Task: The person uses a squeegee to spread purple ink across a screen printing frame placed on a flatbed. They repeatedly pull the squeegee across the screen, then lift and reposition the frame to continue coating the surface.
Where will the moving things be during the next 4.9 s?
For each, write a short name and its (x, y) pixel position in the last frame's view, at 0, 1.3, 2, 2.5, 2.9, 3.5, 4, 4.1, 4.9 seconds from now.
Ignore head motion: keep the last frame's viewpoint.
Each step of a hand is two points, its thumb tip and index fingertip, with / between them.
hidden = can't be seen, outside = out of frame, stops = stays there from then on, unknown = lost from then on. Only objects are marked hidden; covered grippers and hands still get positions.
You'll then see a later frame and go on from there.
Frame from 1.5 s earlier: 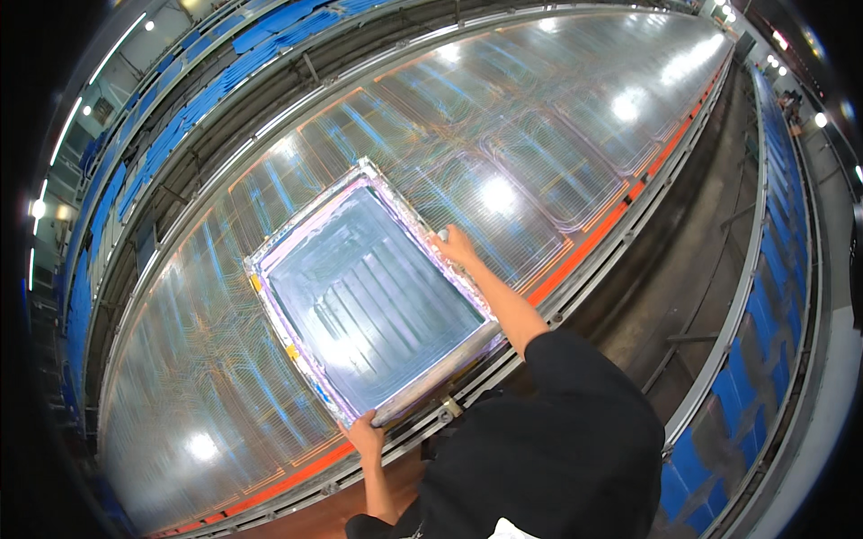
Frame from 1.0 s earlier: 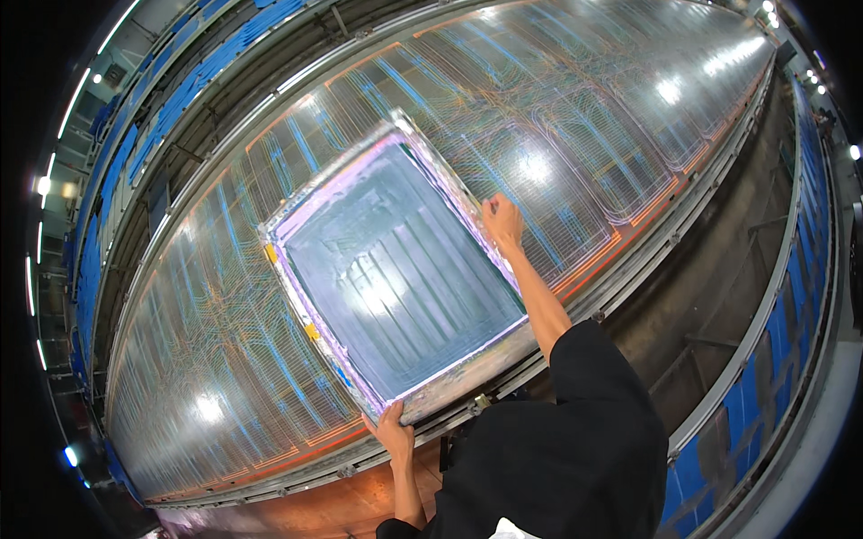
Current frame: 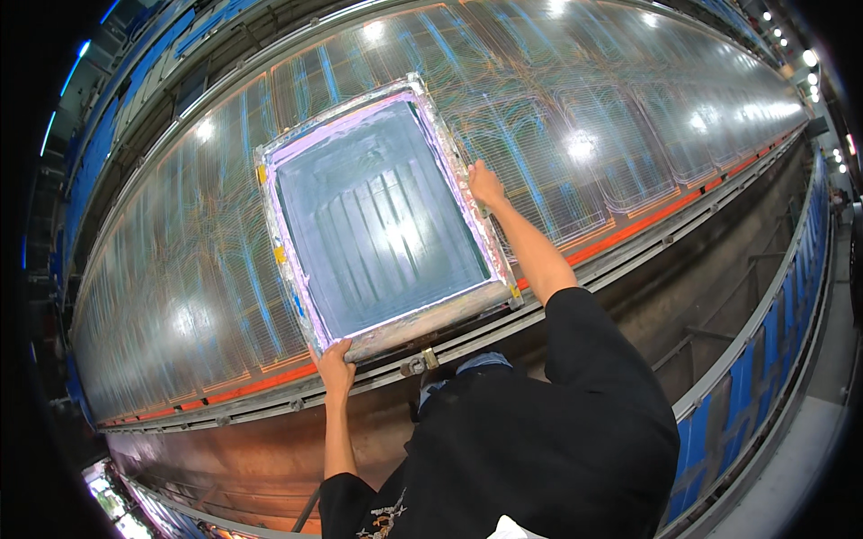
ink-stained screen printing frame: (380, 220) (370, 224) (370, 224) (370, 224) (370, 224) (370, 224) (370, 226) (368, 224) (280, 266)
long paint-stained squeegee: (426, 323) (411, 315) (396, 296) (337, 133) (357, 189) (416, 327) (423, 327) (424, 328) (322, 363)
left hand: (345, 362)/(349, 343) (340, 343)/(346, 328) (338, 335)/(333, 305) (279, 171)/(283, 162) (298, 224)/(302, 206) (350, 360)/(352, 343) (353, 362)/(357, 343) (354, 367)/(357, 347) (270, 384)/(272, 370)
right hand: (471, 167)/(477, 172) (489, 296)/(473, 283) (472, 275)/(452, 253) (396, 107)/(393, 101) (428, 162)/(416, 156) (474, 310)/(476, 289) (485, 160)/(495, 172) (486, 161)/(497, 172) (360, 204)/(372, 216)

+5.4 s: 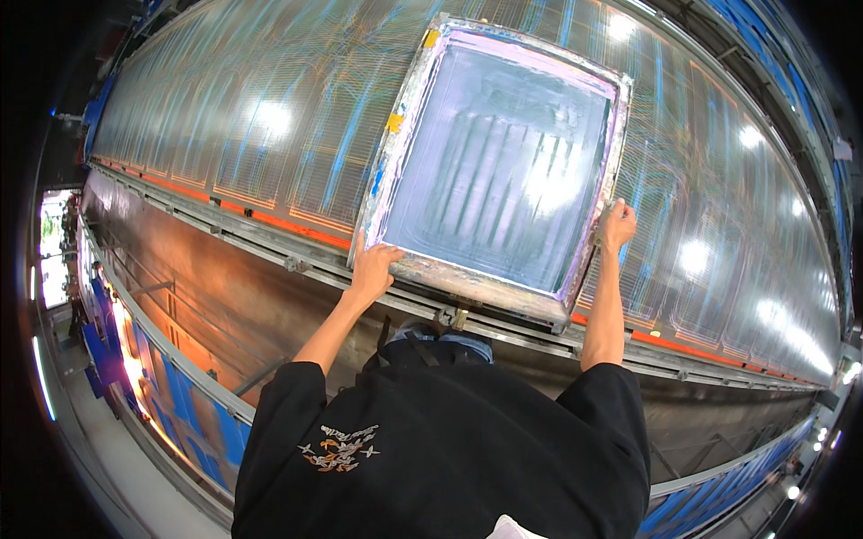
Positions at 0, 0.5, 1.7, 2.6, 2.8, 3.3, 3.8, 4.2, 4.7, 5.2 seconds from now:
ink-stained screen printing frame: (502, 164) (505, 168) (505, 168) (505, 168) (505, 168) (506, 170) (501, 168) (487, 153) (391, 142) (387, 145)
long paint-stained squeegee: (475, 287) (478, 272) (546, 73) (471, 279) (482, 281) (475, 302) (456, 314) (433, 298) (355, 248) (346, 231)
left hand: (383, 272)/(401, 253) (393, 244)/(408, 238) (478, 65)/(478, 54) (392, 265)/(406, 250) (391, 257)/(405, 245) (376, 289)/(393, 264) (369, 284)/(384, 259) (353, 272)/(370, 251) (282, 232)/(294, 218) (283, 207)/(292, 200)
right hand: (620, 198)/(616, 209) (548, 304)/(557, 276) (613, 109)/(618, 102) (542, 310)/(552, 290) (623, 202)/(639, 206) (640, 195)/(639, 209) (664, 204)/(662, 220) (662, 190)/(658, 208) (515, 143)/(517, 156) (501, 146)/(523, 145)

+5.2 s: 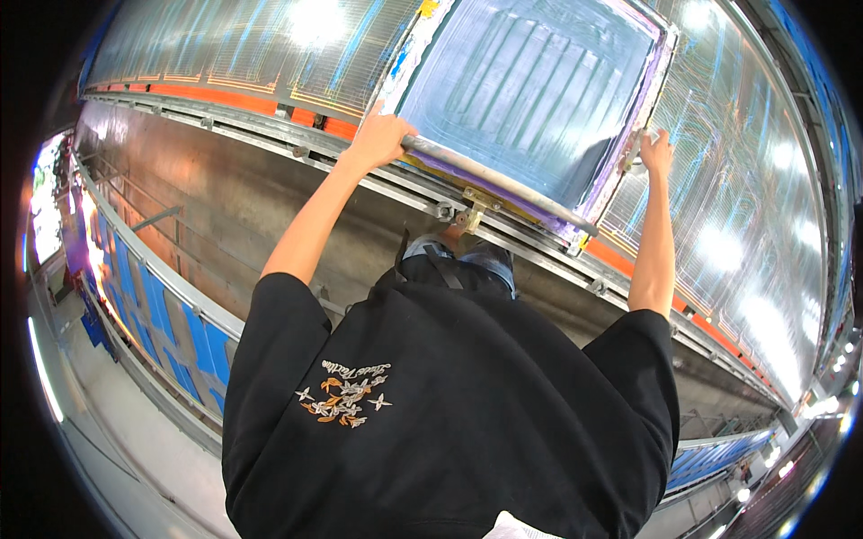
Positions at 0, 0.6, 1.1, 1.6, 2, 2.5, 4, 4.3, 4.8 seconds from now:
ink-stained screen printing frame: (526, 89) (515, 75) (515, 75) (515, 75) (515, 75) (515, 75) (527, 65) (520, 79) (511, 88)
long paint-stained squeegee: (494, 183) (473, 185) (519, 58) outside (510, 102) (480, 186) (491, 188) (491, 196) (484, 171)
left hand: (399, 144)/(411, 137) (384, 161)/(398, 155) (439, 39)/(461, 18) outside (408, 86)/(429, 66) (378, 157)/(395, 147) (397, 161)/(411, 148) (395, 169)/(410, 154) (401, 149)/(413, 143)
right hand: (647, 128)/(660, 130) (556, 230)/(551, 210) (603, 114)/(598, 86) (616, 23)/(620, 15) (583, 147)/(582, 127) (544, 192)/(554, 178) (655, 118)/(654, 127) (649, 117)/(648, 127) (552, 183)/(566, 153)

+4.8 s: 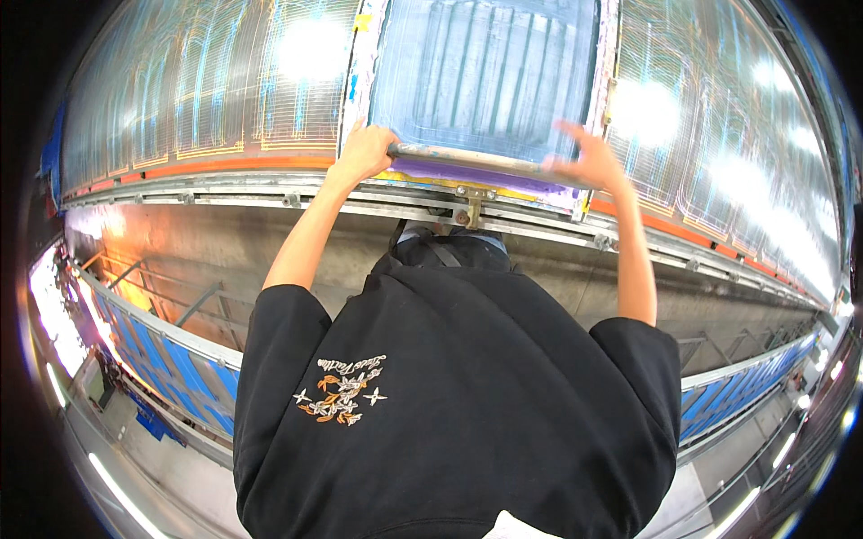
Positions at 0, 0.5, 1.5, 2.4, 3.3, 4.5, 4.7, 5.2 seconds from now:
ink-stained screen printing frame: (485, 74) (485, 74) (485, 74) (490, 55) (353, 30) (307, 39) stops
long paint-stained squeegee: (477, 163) (465, 179) (502, 7) (480, 174) (346, 159) (293, 165) (296, 147) outside
left hand: (387, 156)/(398, 147) (377, 172)/(394, 151) outside (386, 169)/(400, 156) (267, 162)/(278, 145) (237, 168)/(246, 148) (237, 152)/(247, 127) outside
right hand: (551, 163)/(560, 128) (548, 209)/(541, 181) (584, 34)/(576, 17) (622, 81)/(624, 95) (528, 29)/(530, 45) (372, 180)/(365, 155) (376, 164)/(368, 133) outside

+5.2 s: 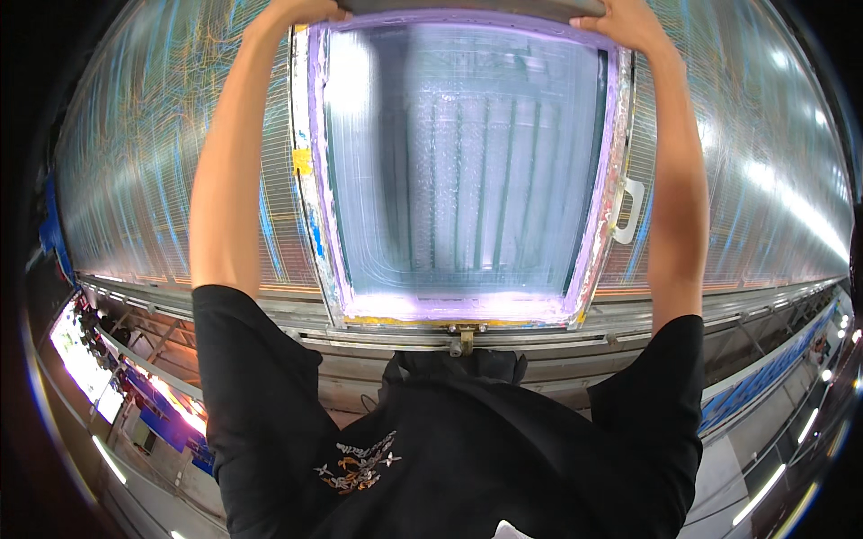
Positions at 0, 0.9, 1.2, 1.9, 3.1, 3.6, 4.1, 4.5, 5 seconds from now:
ink-stained screen printing frame: (462, 164) (462, 164) (462, 164) (429, 182) (288, 182) (292, 166) (302, 178) (309, 170) (306, 160)
long paint-stained squeegee: (462, 7) (456, 311) (494, 282) (437, 325) (305, 333) (304, 338) (310, 327) (313, 324) (289, 316)
left hand: (333, 28)/(329, 13) (375, 318)/(382, 298) (379, 284)/(385, 270) (340, 311)/(351, 297) (236, 322)/(240, 302) (238, 331)/(244, 307) (230, 322)/(239, 303) (232, 315)/(240, 300) (220, 302)/(227, 292)
right hand: (576, 27)/(581, 9) (531, 327)/(539, 301) (638, 168)/(643, 169) (655, 187)/(648, 192) (493, 148)/(494, 170) (517, 152)/(506, 165) (480, 138)/(488, 160) (472, 144)/(492, 152) (384, 342)/(377, 323)

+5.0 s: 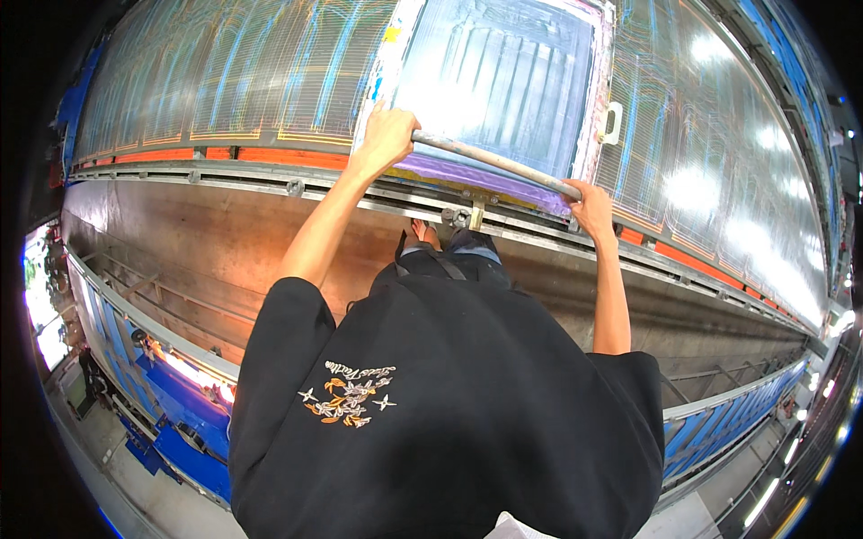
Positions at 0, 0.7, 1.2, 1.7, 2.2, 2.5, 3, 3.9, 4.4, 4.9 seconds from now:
ink-stained screen printing frame: (496, 94) (496, 94) (496, 94) (496, 94) (496, 94) (487, 81) (483, 80) (414, 45) (433, 70) (425, 73)
long paint-stained squeegee: (491, 164) (491, 92) outside (485, 108) (485, 184) (484, 187) (451, 193) (395, 157) (388, 140) (382, 122)
left hand: (401, 140)/(414, 135) (408, 88)/(425, 60) outside (402, 106)/(417, 81) (389, 165)/(402, 156) (390, 167)/(405, 157) (358, 184)/(376, 161) (313, 157)/(322, 131) (374, 144)/(387, 128) (372, 119)/(374, 114)
right hand: (566, 200)/(564, 185) (567, 132)/(564, 100) (582, 14)/(582, 6) (569, 142)/(562, 117) (575, 155)/(582, 144) (617, 103)/(612, 122) (633, 106)/(625, 126) (591, 34)/(587, 56) (582, 68)/(576, 89) (571, 78)/(565, 98)

